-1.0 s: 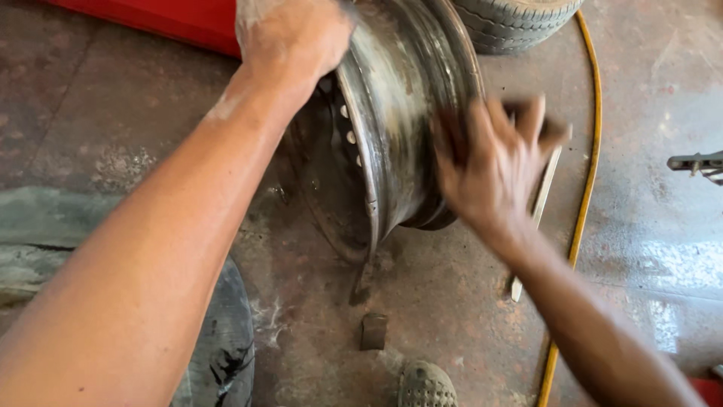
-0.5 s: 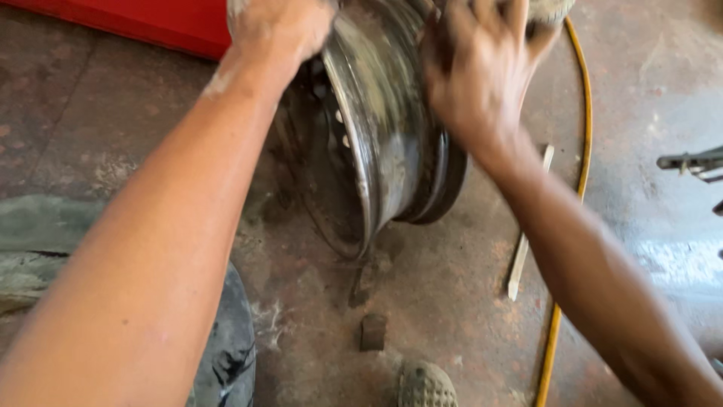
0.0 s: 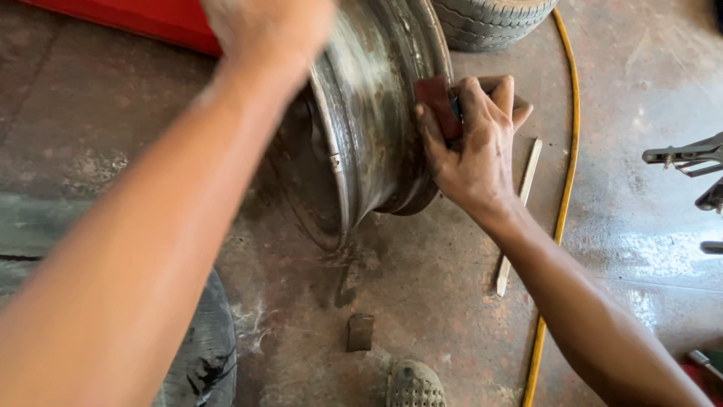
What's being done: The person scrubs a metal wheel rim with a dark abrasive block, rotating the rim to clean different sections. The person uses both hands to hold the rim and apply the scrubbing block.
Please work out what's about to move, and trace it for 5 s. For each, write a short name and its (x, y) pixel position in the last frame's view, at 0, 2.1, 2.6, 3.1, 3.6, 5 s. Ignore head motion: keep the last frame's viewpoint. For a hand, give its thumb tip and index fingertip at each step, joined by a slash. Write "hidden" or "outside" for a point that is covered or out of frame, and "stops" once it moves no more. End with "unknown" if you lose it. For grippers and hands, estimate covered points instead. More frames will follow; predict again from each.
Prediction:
dark reddish abrasive block: (437, 107) (401, 183) (406, 59) outside (406, 104) outside
right hand: (428, 114)/(447, 110) (400, 180)/(399, 167) (394, 61)/(407, 43) outside (420, 150)/(402, 103) (374, 29)/(367, 9)

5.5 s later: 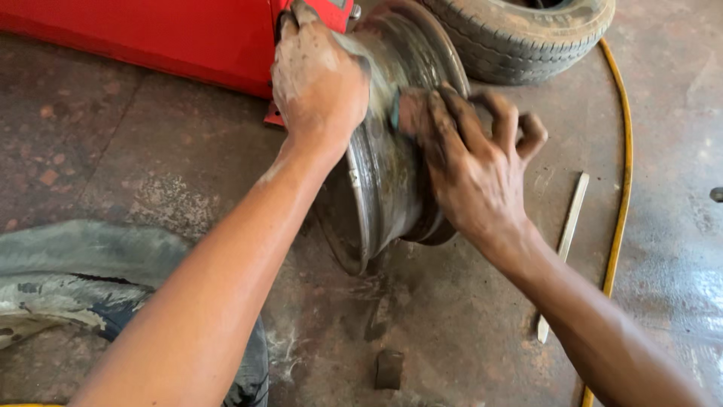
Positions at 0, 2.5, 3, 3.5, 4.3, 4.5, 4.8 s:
metal wheel rim: (384, 136) hidden hidden (379, 129) (395, 144) (395, 124) (413, 125)
dark reddish abrasive block: (416, 113) (437, 126) (435, 56) (414, 48) (516, 179) (499, 178) (508, 208)
right hand: (426, 139)/(437, 97) (427, 119)/(451, 119) (432, 75)/(440, 50) (422, 82)/(433, 51) (514, 182)/(499, 169) (493, 186)/(476, 171) (505, 212)/(485, 197)

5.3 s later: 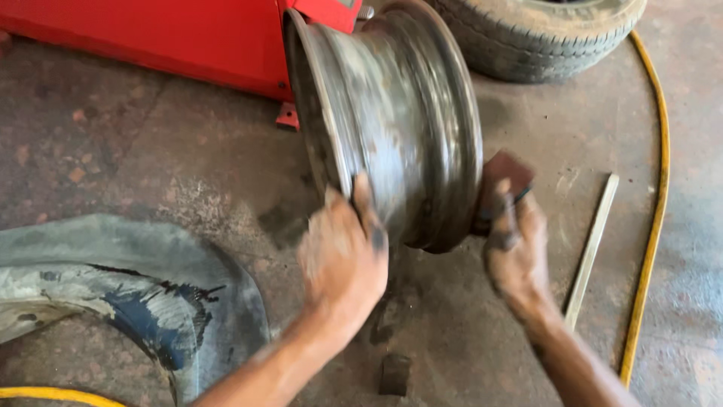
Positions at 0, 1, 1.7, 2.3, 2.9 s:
metal wheel rim: (384, 130) (387, 156) (390, 155) (392, 152) (389, 149)
dark reddish abrasive block: (505, 181) hidden (423, 93) (393, 36) (439, 165)
left hand: (366, 190)/(333, 195) (331, 55)/(308, 39) (332, 59)/(294, 35) (333, 45)/(314, 36) (333, 44)/(316, 35)

